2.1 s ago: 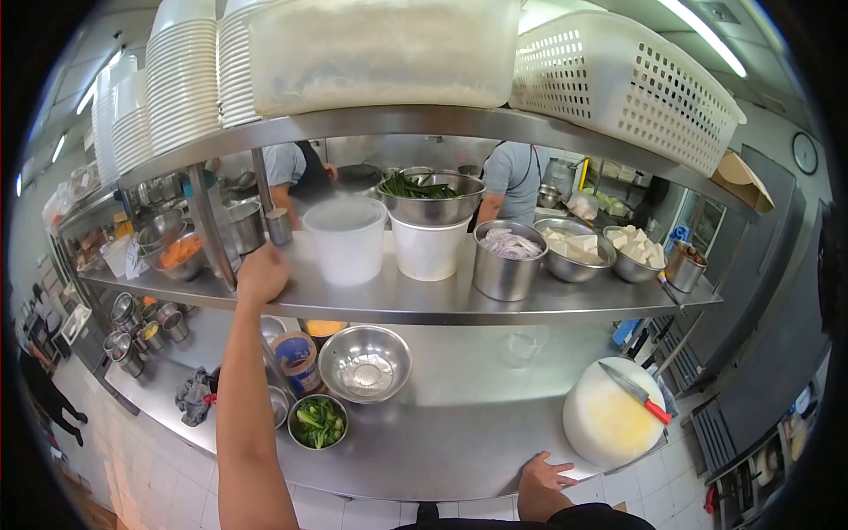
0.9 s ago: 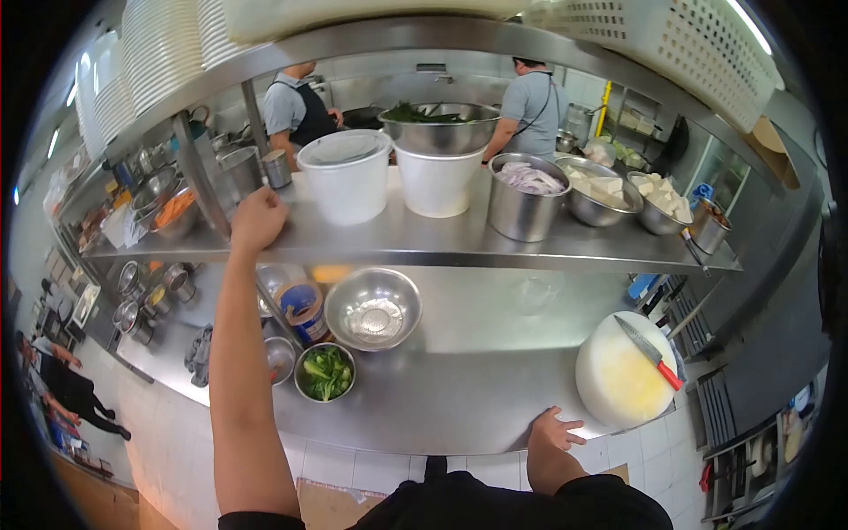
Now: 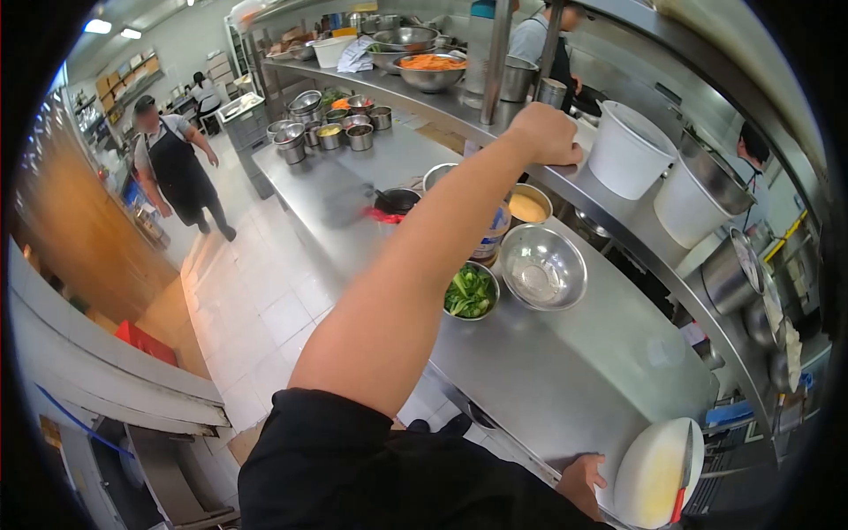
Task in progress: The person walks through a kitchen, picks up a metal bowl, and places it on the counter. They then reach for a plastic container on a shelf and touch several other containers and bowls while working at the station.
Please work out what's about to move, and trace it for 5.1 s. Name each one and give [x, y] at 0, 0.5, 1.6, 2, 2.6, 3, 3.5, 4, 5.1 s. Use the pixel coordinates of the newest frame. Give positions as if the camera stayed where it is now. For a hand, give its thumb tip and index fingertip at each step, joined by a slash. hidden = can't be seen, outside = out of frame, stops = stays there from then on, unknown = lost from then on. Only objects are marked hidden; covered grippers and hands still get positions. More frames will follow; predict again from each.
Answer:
left hand: [576, 149]/[556, 140] [567, 147]/[551, 131] [564, 139]/[552, 123] [560, 134]/[547, 123] [562, 139]/[550, 121] [566, 132]/[552, 128] [563, 140]/[551, 129] stops

